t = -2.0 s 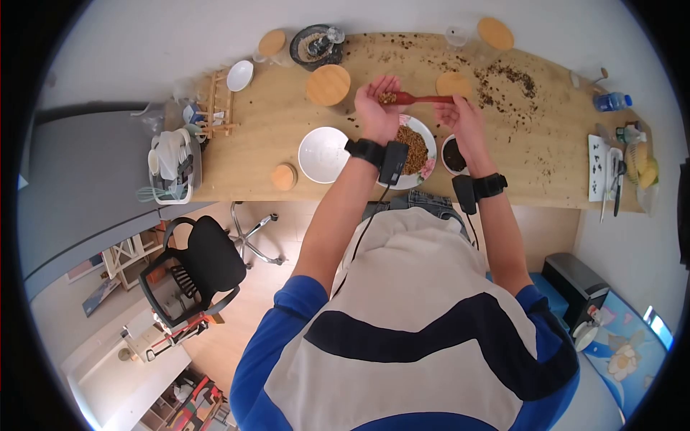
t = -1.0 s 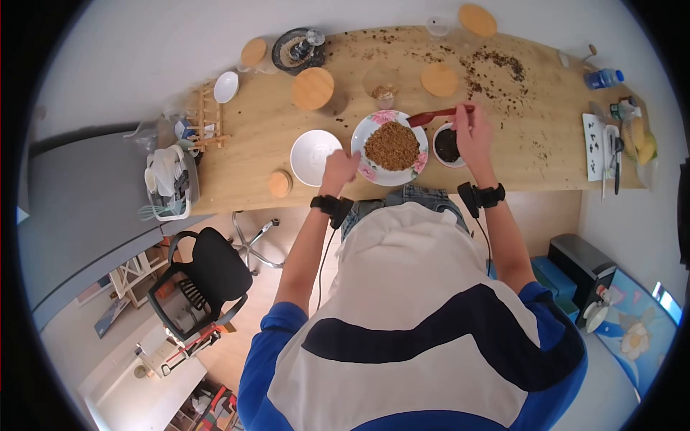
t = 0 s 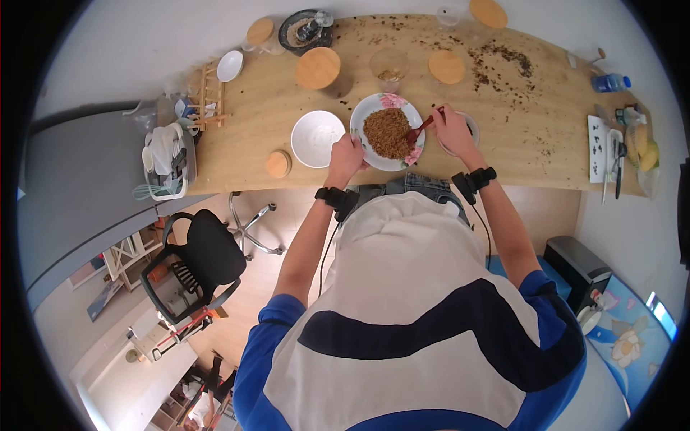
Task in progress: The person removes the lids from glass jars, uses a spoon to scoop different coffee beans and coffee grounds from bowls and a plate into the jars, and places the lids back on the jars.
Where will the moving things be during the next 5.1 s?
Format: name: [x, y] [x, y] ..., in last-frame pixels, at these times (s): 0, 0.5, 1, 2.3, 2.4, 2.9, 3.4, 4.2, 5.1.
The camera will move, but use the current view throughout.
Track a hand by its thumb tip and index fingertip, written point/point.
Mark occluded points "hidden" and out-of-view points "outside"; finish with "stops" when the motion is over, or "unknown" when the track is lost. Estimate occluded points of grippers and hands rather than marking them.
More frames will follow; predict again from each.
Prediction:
reddish-brown wooden spoon: [425, 124] [395, 128] [413, 118] [427, 57] [423, 58] [432, 106] [427, 111] [401, 131] [413, 113]
left hand: [358, 139]/[358, 145] [357, 137]/[358, 144] [359, 143]/[361, 148] [350, 45]/[371, 40] [351, 45]/[370, 42] [367, 129]/[368, 142] [367, 148]/[371, 152] [362, 142]/[365, 150] [353, 136]/[351, 145]
right hand: [433, 113]/[437, 115] [418, 112]/[410, 120] [437, 105]/[430, 112] [456, 57]/[448, 58] [444, 61]/[440, 60] [450, 104]/[451, 99] [436, 116]/[437, 110] [417, 113]/[413, 121] [442, 103]/[433, 108]

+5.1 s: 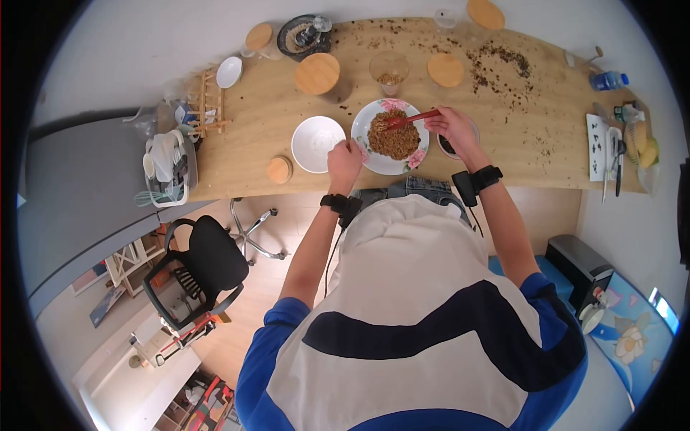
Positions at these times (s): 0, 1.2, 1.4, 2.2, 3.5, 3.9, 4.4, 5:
reddish-brown wooden spoon: [413, 117] [446, 91] [426, 108] [422, 132] [412, 106] [413, 74] [422, 63] [405, 114]
left hand: [353, 141]/[351, 150] [358, 113]/[356, 122] [360, 143]/[352, 151] [362, 148]/[366, 160] [352, 115]/[367, 115] [354, 62]/[372, 51] [337, 66]/[352, 64] [369, 153]/[365, 162]
right hand: [441, 106]/[433, 112] [462, 94]/[461, 88] [436, 113]/[438, 107] [430, 119]/[433, 123] [447, 97]/[434, 103] [452, 70]/[437, 74] [443, 67]/[440, 64] [416, 126]/[414, 116]

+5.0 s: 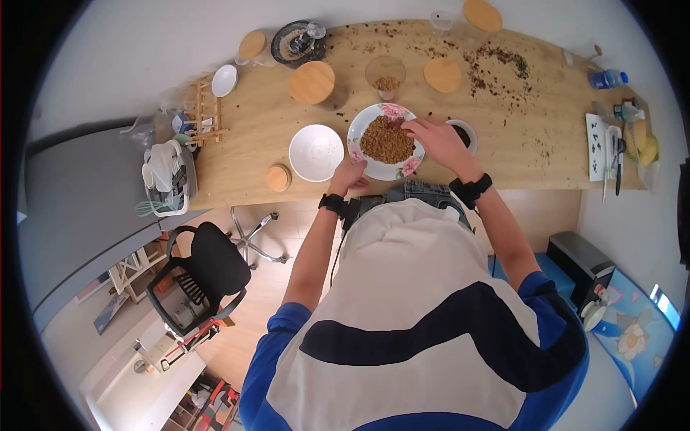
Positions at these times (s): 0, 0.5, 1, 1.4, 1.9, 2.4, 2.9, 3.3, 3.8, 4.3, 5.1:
reddish-brown wooden spoon: [401, 123] [417, 133] [396, 137] [393, 131] [414, 103] [416, 66] [400, 116] [405, 121] [419, 133] [394, 133] [413, 102]
left hand: [366, 160]/[363, 169] [361, 160]/[366, 163] [360, 156]/[364, 162] [358, 155]/[363, 160] [361, 155]/[357, 161] [364, 154]/[360, 162] [362, 157]/[362, 157] stops
right hand: [412, 134]/[410, 125] [424, 127]/[429, 125] [413, 120]/[409, 128] [421, 116]/[413, 122] [448, 97]/[436, 101] [438, 69]/[434, 66] [416, 129]/[414, 119] [418, 131]/[416, 123] [426, 118]/[430, 120] [417, 116]/[410, 124] [449, 92]/[438, 97]

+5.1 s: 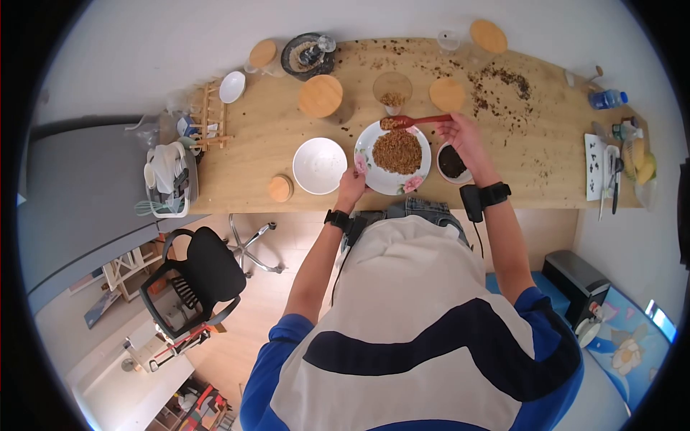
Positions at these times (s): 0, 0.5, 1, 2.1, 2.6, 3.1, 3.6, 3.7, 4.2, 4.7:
reddish-brown wooden spoon: [417, 121] [423, 82] [411, 137] [409, 159] [401, 145] [414, 135] [422, 88] [425, 82] [440, 107] [413, 145]
left hand: [362, 171]/[364, 171] [365, 170]/[367, 171] [366, 168]/[364, 170] [363, 166]/[366, 166] [361, 165]/[362, 166] [355, 150]/[357, 159] [355, 71]/[372, 63] [347, 67]/[365, 58] [354, 137]/[361, 154] [371, 169]/[373, 170]
right hand: [453, 112]/[443, 117] [448, 87]/[442, 82] [423, 147]/[421, 136] [427, 142]/[424, 149] [426, 132]/[418, 139] [445, 125]/[434, 131] [464, 87]/[450, 90] [465, 82]/[454, 83] [449, 130]/[452, 118] [419, 162]/[419, 151]

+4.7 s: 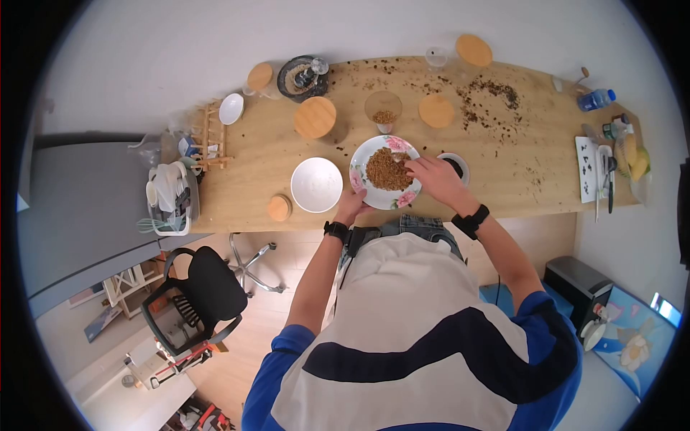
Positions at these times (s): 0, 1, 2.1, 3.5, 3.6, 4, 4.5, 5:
reddish-brown wooden spoon: [405, 161] [392, 167] [406, 126] [393, 164] [391, 166] [403, 169] [415, 178] [390, 181]
left hand: [366, 186]/[369, 187] [357, 186]/[362, 188] [353, 109]/[373, 99] [363, 194]/[369, 193] [363, 193]/[368, 194] [365, 193]/[361, 191] [357, 188]/[354, 184] [354, 189]/[350, 185]
right hand: [412, 176]/[411, 166] [417, 153]/[410, 159] [447, 121]/[436, 126] [398, 183]/[397, 173] [397, 184]/[397, 174] [413, 174]/[415, 168] [428, 174]/[430, 173] [418, 173]/[411, 177]

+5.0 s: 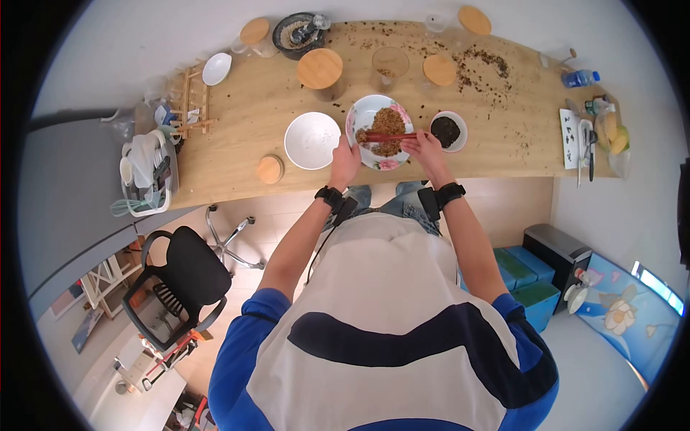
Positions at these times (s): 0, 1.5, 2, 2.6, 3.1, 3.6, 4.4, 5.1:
reddish-brown wooden spoon: [391, 137] [432, 80] [407, 110] [401, 132] [392, 126] [420, 120] [426, 60] [411, 114]
left hand: [355, 144]/[350, 141] [372, 159]/[372, 165] [358, 154]/[359, 152] [361, 142]/[358, 149] [361, 139]/[357, 146] [362, 146]/[355, 158] [345, 49]/[358, 42] [366, 158]/[372, 166]
right hand: [420, 129]/[412, 133] [447, 88]/[446, 79] [414, 104]/[415, 103] [419, 117]/[414, 126] [421, 116]/[412, 122] [448, 114]/[438, 118] [461, 62]/[451, 63] [416, 121]/[417, 110]

